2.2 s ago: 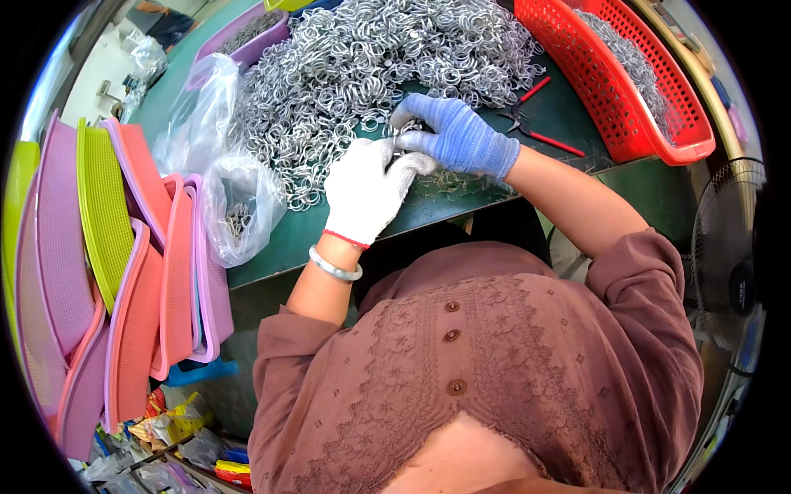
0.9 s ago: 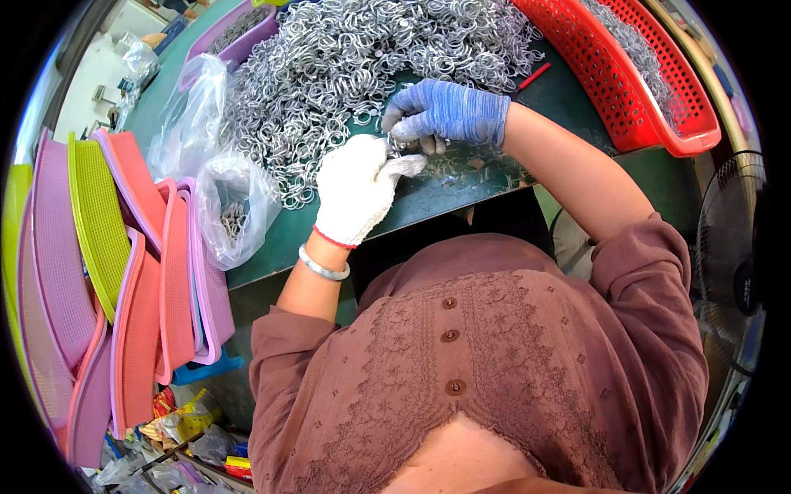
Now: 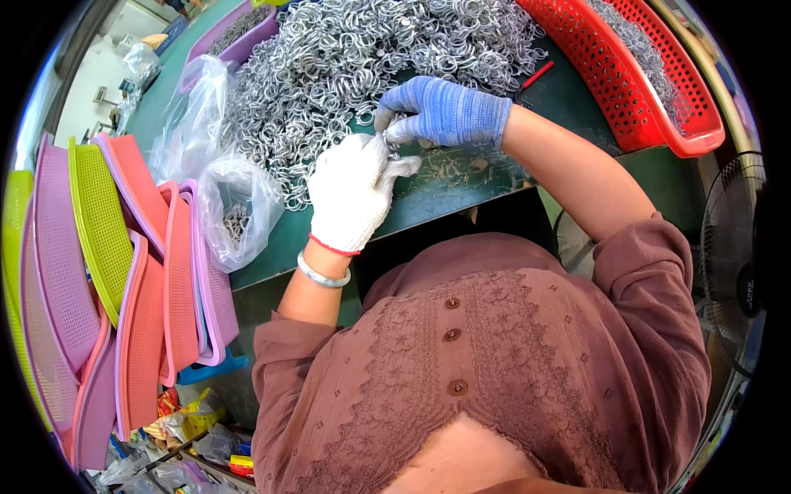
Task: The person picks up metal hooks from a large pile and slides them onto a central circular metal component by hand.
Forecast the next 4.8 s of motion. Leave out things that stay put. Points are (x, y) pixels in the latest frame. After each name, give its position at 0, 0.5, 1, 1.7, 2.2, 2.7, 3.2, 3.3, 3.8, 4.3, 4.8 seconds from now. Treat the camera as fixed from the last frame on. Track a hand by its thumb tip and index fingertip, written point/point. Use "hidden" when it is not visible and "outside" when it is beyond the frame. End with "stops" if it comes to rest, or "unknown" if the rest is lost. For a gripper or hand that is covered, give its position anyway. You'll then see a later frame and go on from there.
metal hook cluster on round pin: (391, 138) (391, 136) (397, 120) (431, 100) stops
bunch of metal hooks with round pin: hidden hidden hidden (400, 156) (429, 153) (434, 155) (432, 154) (432, 156) (436, 149) stops
left hand: (411, 163)/(385, 157) (399, 152)/(375, 149) (380, 160)/(368, 151) (422, 172)/(414, 136) (452, 173)/(447, 145) (447, 176)/(419, 133) (439, 174)/(411, 135) (445, 172)/(411, 129) (440, 169)/(428, 149) (458, 178)/(438, 129) (445, 168)/(438, 137)
right hand: (392, 138)/(383, 131) (397, 139)/(405, 139) (407, 119)/(384, 113) (484, 139)/(477, 125) (441, 154)/(438, 143) (451, 145)/(443, 141) (452, 144)/(443, 144) (452, 143)/(444, 142) (449, 140)/(446, 134) (451, 134)/(452, 127) (454, 136)/(453, 128)

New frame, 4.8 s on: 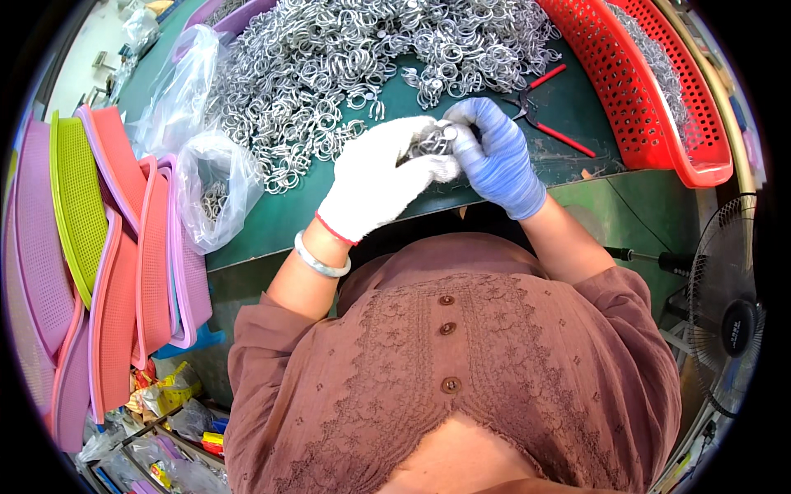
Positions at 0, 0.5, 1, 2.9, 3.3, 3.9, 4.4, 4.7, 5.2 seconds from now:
bunch of metal hooks with round pin: (434, 141) (431, 127) (426, 127) (428, 122) (420, 129) (420, 129) (422, 159) (420, 139) (410, 145)
left hand: (436, 162)/(434, 129) (427, 152)/(426, 128) (421, 149)/(413, 139) (429, 146)/(420, 132) (429, 145)/(416, 140) (412, 149)/(414, 141) (404, 134)/(414, 133) (431, 153)/(423, 104) (434, 165)/(433, 132)
right hand: (451, 130)/(451, 122) (454, 116)/(446, 117) (452, 117)/(442, 116) (442, 129)/(438, 118) (435, 135)/(432, 124) (431, 127)/(423, 118) (428, 133)/(411, 114) (430, 124)/(416, 105) (425, 138)/(411, 126)

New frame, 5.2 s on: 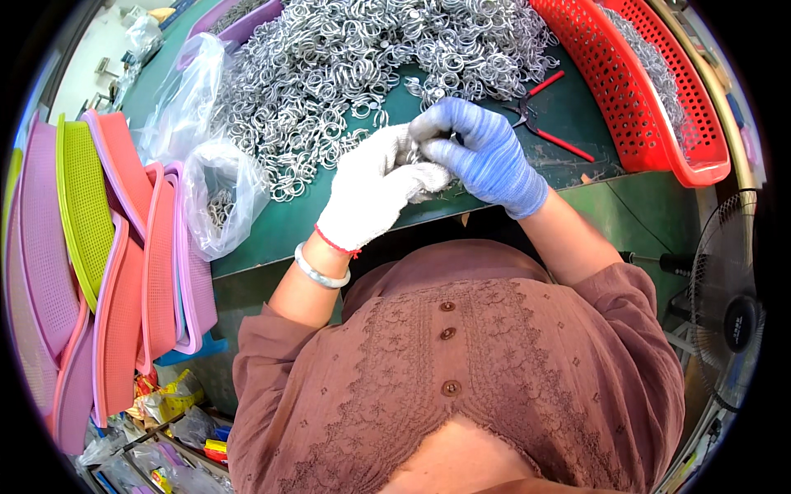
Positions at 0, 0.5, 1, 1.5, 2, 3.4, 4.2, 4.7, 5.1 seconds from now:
bunch of metal hooks with round pin: (414, 153) (420, 142) (422, 137) (432, 147) (428, 149) (424, 154) (404, 162) (401, 157) (408, 151)
left hand: (437, 173)/(436, 140) (416, 155)/(401, 112) (416, 152)/(415, 137) (422, 151)/(432, 162) (433, 167)/(440, 169) (413, 162)/(438, 193) (373, 156)/(414, 179) (364, 131)/(420, 153) (406, 171)/(406, 132)
right hand: (428, 146)/(415, 134) (436, 128)/(427, 112) (439, 134)/(424, 115) (443, 148)/(417, 121) (444, 153)/(428, 123) (439, 156)/(430, 138) (428, 157)/(422, 142) stops

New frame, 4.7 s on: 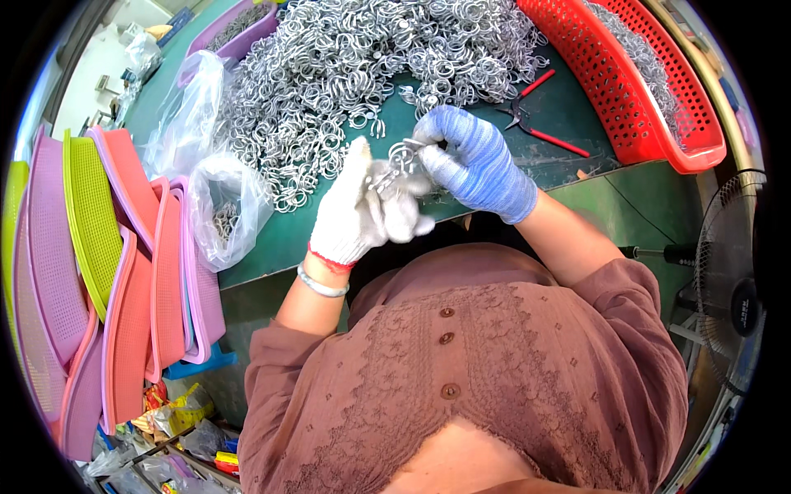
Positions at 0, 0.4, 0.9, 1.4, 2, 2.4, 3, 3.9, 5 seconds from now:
left hand: (361, 140)/(416, 159) (404, 177)/(401, 139) (404, 173)/(404, 147) (390, 175)/(400, 143) (366, 169)/(389, 145) (375, 170)/(395, 152) (361, 169)/(383, 148) (421, 181)/(407, 176) (380, 178)/(398, 155)
right hand: (423, 156)/(417, 144) (420, 160)/(420, 147) (420, 151)/(414, 143) (416, 149)/(409, 159) (417, 151)/(412, 160) (417, 145)/(409, 152) (412, 147)/(414, 160) (410, 132)/(405, 136) (412, 156)/(405, 147)

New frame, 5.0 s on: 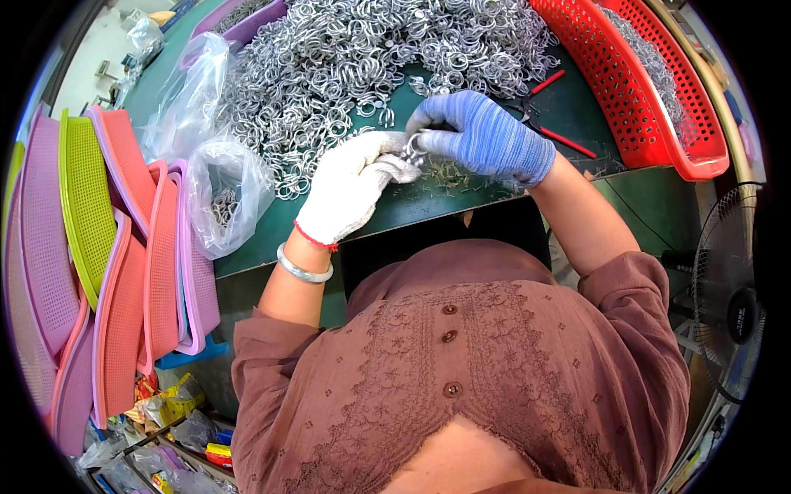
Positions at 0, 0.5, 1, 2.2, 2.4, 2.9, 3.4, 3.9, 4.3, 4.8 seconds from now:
bunch of metal hooks with round pin: (412, 149) (412, 145) (417, 128) (402, 139) (398, 137) (397, 131) (395, 134) (394, 131) (399, 133) (406, 142)
left hand: (388, 168)/(407, 145) (431, 178)/(411, 121) (426, 163)/(402, 129) (382, 140)/(399, 102) (386, 142)/(396, 107) (417, 153)/(395, 128) (412, 162)/(390, 146) (412, 158)/(384, 142) (408, 150)/(393, 131) (422, 167)/(396, 151)
right hand: (422, 147)/(415, 138) (410, 133)/(408, 127) (410, 110)/(413, 109) (402, 125)/(410, 130) (399, 117)/(403, 126) (405, 115)/(400, 116) (407, 123)/(394, 120) (402, 115)/(394, 106) (406, 128)/(399, 108) (409, 126)/(397, 124)

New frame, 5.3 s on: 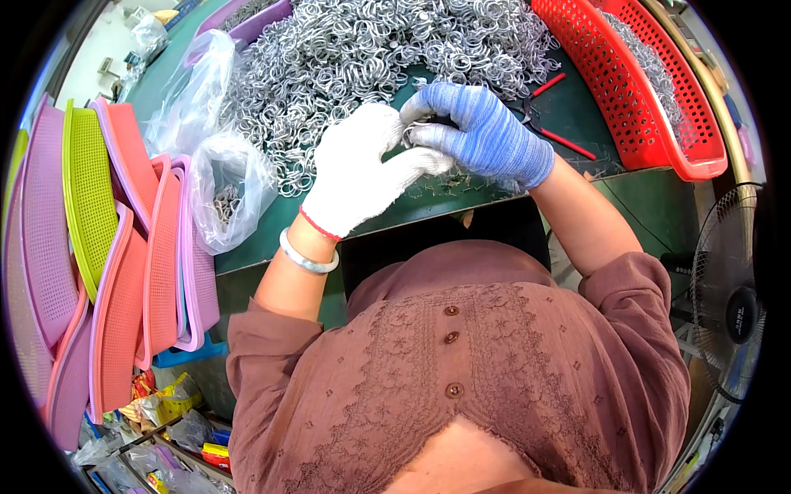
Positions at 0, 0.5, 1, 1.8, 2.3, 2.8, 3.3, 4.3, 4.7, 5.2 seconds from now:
bunch of metal hooks with round pin: (409, 133) (421, 101) (409, 111) (402, 115) (406, 148) (409, 140) (407, 136) (413, 137) stops
left hand: (424, 162)/(412, 119) (417, 131)/(399, 140) (409, 128)/(422, 126) (422, 135)/(387, 110) (438, 170)/(405, 146) (433, 166)/(408, 137) (424, 153)/(399, 136) (430, 161)/(409, 130) (436, 165)/(415, 131) (429, 158)/(423, 142)
right hand: (416, 132)/(407, 118) (421, 101)/(415, 87) (418, 111)/(410, 92) (418, 116)/(413, 101) (418, 149)/(410, 135) (420, 137)/(408, 127) (431, 140)/(414, 115) (431, 134)/(428, 121) (433, 130)/(425, 116) (429, 128)/(420, 129)

